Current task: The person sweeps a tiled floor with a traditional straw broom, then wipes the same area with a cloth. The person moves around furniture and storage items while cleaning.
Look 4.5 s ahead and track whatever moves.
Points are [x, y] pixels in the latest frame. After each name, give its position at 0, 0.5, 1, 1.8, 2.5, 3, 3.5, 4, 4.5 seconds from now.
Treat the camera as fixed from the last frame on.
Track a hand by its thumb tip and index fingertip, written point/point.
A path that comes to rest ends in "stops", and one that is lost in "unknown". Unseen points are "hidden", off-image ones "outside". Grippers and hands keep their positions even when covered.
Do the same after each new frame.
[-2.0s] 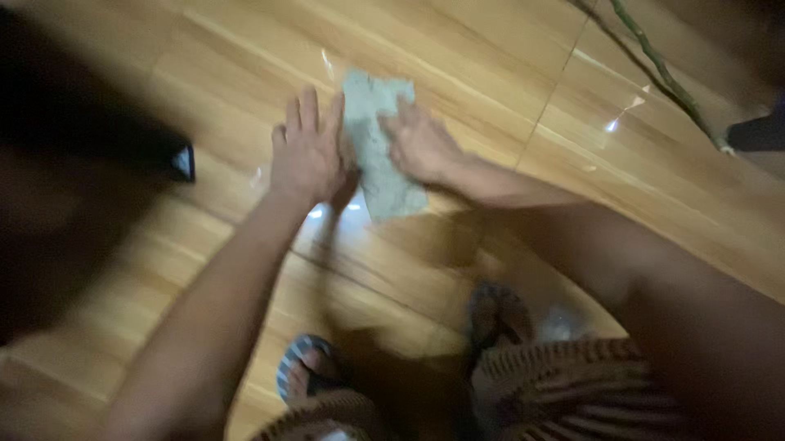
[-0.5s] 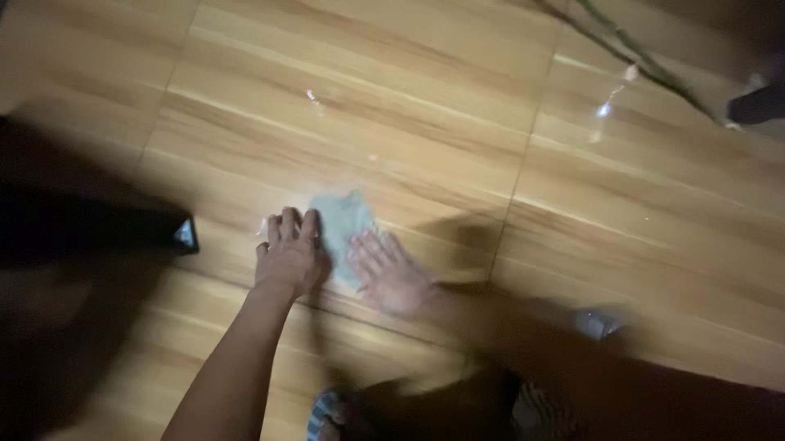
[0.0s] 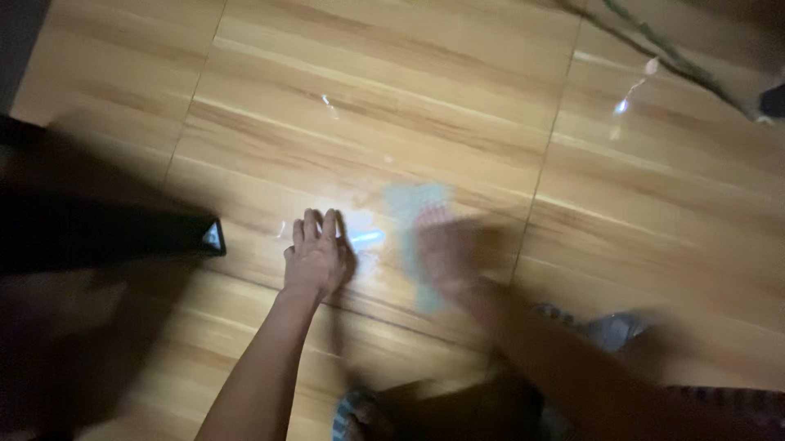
pale grey-green cloth: [426, 243] [378, 242] [365, 299] [389, 264] [385, 222] [388, 200] [346, 200] [449, 158] [308, 320]
left hand: [342, 248]/[330, 209] [357, 253]/[338, 211] [345, 244]/[318, 205] [321, 248]/[297, 209] [314, 250]/[291, 211] [308, 241]/[273, 218] [297, 229]/[246, 218] [302, 240]/[252, 212] [289, 230]/[238, 209]
right hand: [397, 241]/[393, 205] [383, 251]/[377, 216] [357, 291]/[353, 253] [376, 268]/[373, 230] [364, 233]/[371, 191] [379, 197]/[386, 158] [367, 183]/[345, 156] [456, 125]/[458, 115] [319, 358]/[297, 322]

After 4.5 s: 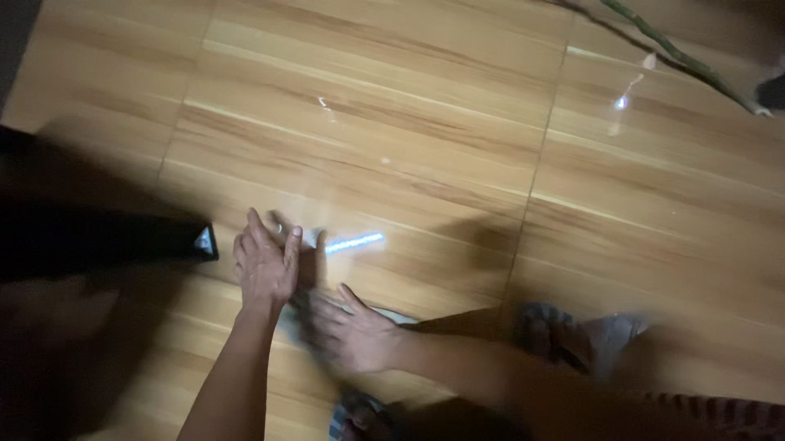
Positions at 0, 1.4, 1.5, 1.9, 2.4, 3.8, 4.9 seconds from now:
pale grey-green cloth: [321, 325] [417, 265] [434, 245] [420, 247] [408, 265] [439, 211] [615, 160]
left hand: [302, 233]/[249, 212] [342, 238]/[297, 206] [339, 241]/[294, 208] [343, 244]/[302, 213] [345, 247]/[310, 217] [403, 249]/[368, 212] [449, 210]/[419, 163]
right hand: [333, 363]/[310, 326] [406, 281]/[398, 244] [415, 257]/[419, 218] [411, 269]/[413, 235] [400, 283]/[393, 243] [442, 216]/[450, 183] [592, 159]/[620, 143]

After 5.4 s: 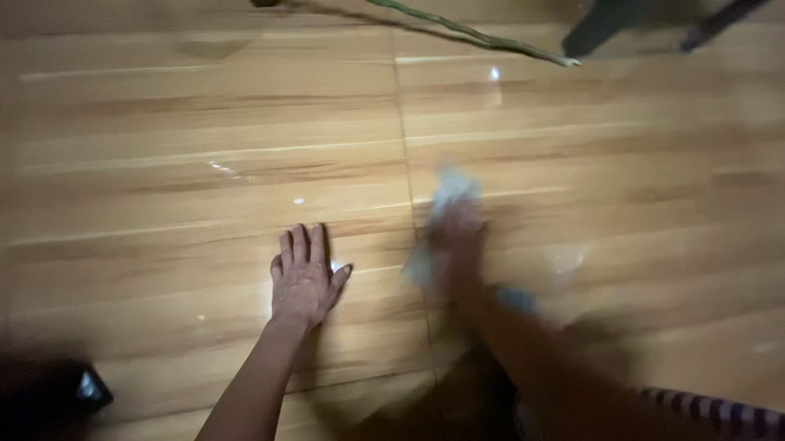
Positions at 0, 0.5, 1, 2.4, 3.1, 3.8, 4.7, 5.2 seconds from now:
pale grey-green cloth: [442, 229] [426, 251] [448, 230] [432, 214] [432, 197] [432, 210] [451, 184] [452, 245]
left hand: [351, 264]/[316, 222] [383, 248]/[352, 202] [386, 296]/[360, 248] [390, 302]/[349, 269] [409, 294]/[369, 263] [419, 291]/[380, 258] [424, 292]/[385, 252] [435, 285]/[396, 248]
right hand: [437, 219]/[445, 199] [443, 265]/[423, 242] [460, 263]/[436, 237] [436, 246]/[418, 223] [443, 223]/[424, 204] [434, 224]/[416, 201] [437, 181]/[441, 147] [448, 253]/[454, 218]

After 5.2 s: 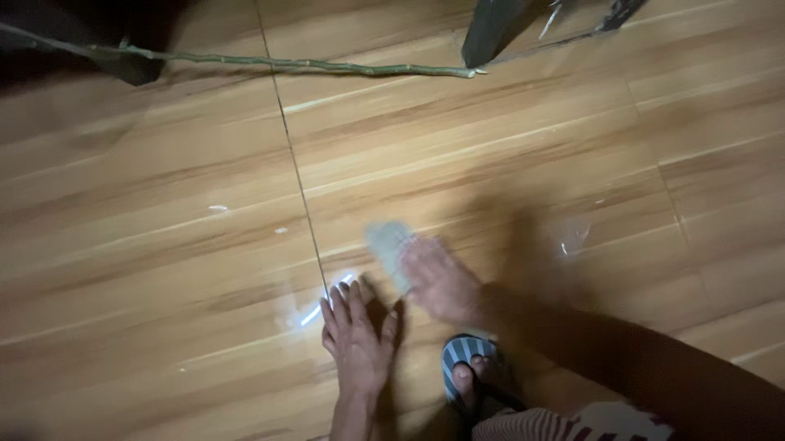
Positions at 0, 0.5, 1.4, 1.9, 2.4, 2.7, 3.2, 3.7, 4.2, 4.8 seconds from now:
pale grey-green cloth: [411, 267] [382, 294] [396, 209] [371, 240] [336, 197] [287, 198] [217, 182] [347, 97] [448, 162] [389, 253]
left hand: [394, 315]/[350, 283] [368, 331]/[321, 303] [363, 333]/[317, 306] [359, 325]/[313, 298] [316, 274]/[250, 238] [307, 266]/[244, 230] [303, 263]/[240, 228] [307, 263]/[245, 228] [309, 268]/[247, 233] [298, 336]/[245, 325]
right hand: [409, 276]/[409, 239] [389, 325]/[368, 291] [387, 223]/[378, 188] [375, 266]/[360, 241] [327, 207]/[312, 178] [280, 214]/[265, 183] [227, 195]/[201, 178] [334, 99]/[336, 72] [421, 166]/[438, 133] [371, 274]/[364, 232]

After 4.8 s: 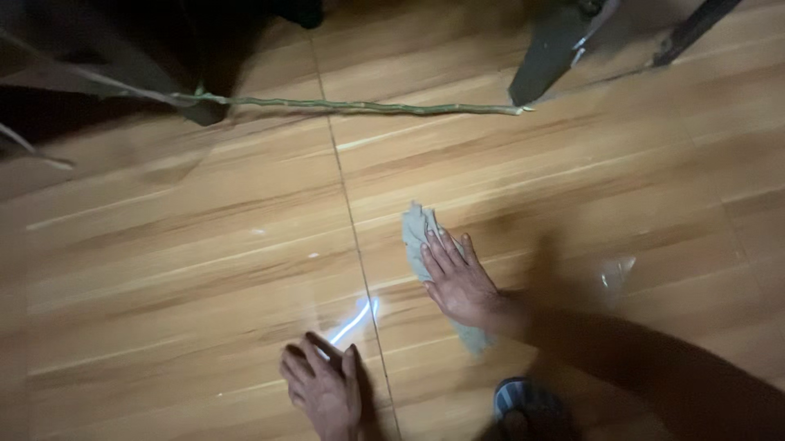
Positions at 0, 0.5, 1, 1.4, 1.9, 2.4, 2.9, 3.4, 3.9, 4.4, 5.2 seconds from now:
pale grey-green cloth: [442, 272] [407, 272] [434, 323] [425, 304] [443, 285] [448, 289] [444, 281] [446, 279] [437, 287] [431, 355] [311, 299]
left hand: [351, 353]/[302, 340] [361, 367]/[311, 359] [386, 368]/[335, 355] [405, 371]/[352, 351] [412, 373]/[357, 352] [412, 376]/[356, 356] [408, 377]/[354, 355] [408, 381]/[358, 357] [408, 381]/[359, 357] [405, 384]/[356, 359] [238, 365]/[190, 362]
right hand: [424, 293]/[417, 252] [397, 282]/[384, 252] [430, 315]/[424, 297] [423, 302]/[423, 296] [427, 288]/[425, 278] [422, 285]/[424, 274] [429, 278]/[427, 270] [425, 273]/[425, 263] [430, 278]/[426, 269] [423, 377]/[414, 373] [294, 323]/[278, 281]

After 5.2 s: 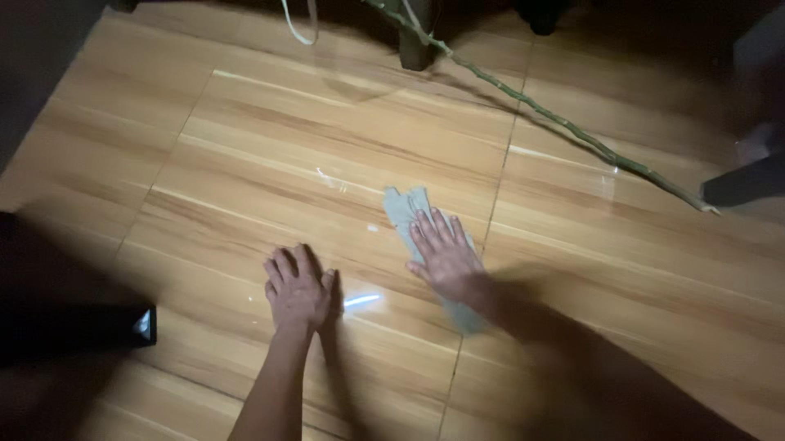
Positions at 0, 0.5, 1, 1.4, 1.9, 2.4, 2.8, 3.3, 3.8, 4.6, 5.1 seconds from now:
pale grey-green cloth: [432, 255] [388, 263] [376, 192] [326, 186] [331, 151] [396, 124] [333, 114] [233, 170] [285, 149] [349, 192] [333, 132]
left hand: [333, 270]/[297, 243] [325, 251]/[280, 237] [299, 204]/[256, 193] [295, 201]/[254, 191] [304, 203]/[264, 192] [301, 201]/[266, 192] [302, 202]/[266, 192] [306, 208]/[277, 202] [302, 210]/[274, 198] [297, 212]/[272, 198] [297, 216]/[271, 203]
right hand: [406, 266]/[412, 223] [371, 277]/[366, 239] [344, 193]/[347, 158] [317, 197]/[312, 160] [302, 160]/[307, 117] [367, 111]/[397, 85] [309, 112]/[326, 77] [231, 194]/[228, 168] [279, 167]/[267, 136] [331, 220]/[325, 182] [314, 145]/[319, 108]

